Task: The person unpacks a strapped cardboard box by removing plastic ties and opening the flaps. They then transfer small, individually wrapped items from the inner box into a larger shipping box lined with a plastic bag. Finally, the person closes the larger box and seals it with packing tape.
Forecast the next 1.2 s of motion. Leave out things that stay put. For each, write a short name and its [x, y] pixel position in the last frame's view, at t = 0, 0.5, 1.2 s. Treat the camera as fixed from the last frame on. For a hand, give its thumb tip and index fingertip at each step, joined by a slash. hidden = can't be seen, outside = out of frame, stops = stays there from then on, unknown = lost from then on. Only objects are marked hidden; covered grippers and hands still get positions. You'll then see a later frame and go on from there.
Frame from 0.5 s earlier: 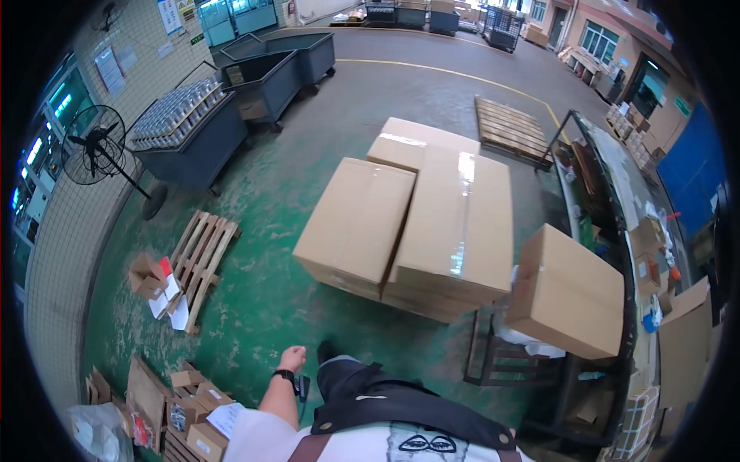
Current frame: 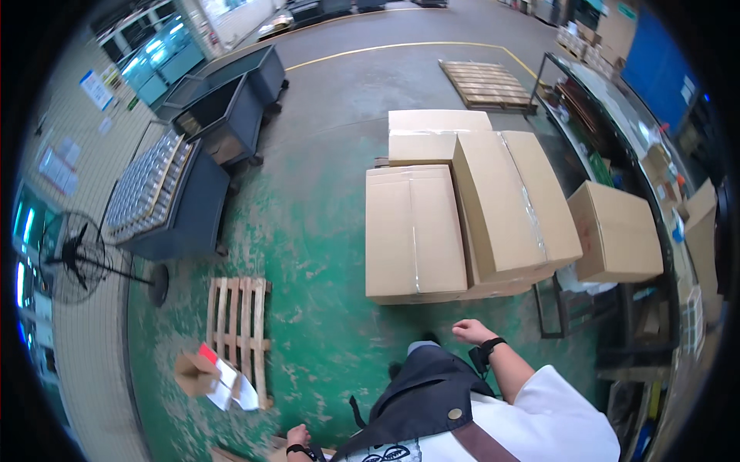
left hand: [304, 422]/[306, 425] [260, 255]/[259, 259] [372, 178]/[368, 178]
right hand: [455, 331]/[455, 329] [421, 307]/[421, 312] [394, 313]/[384, 320]

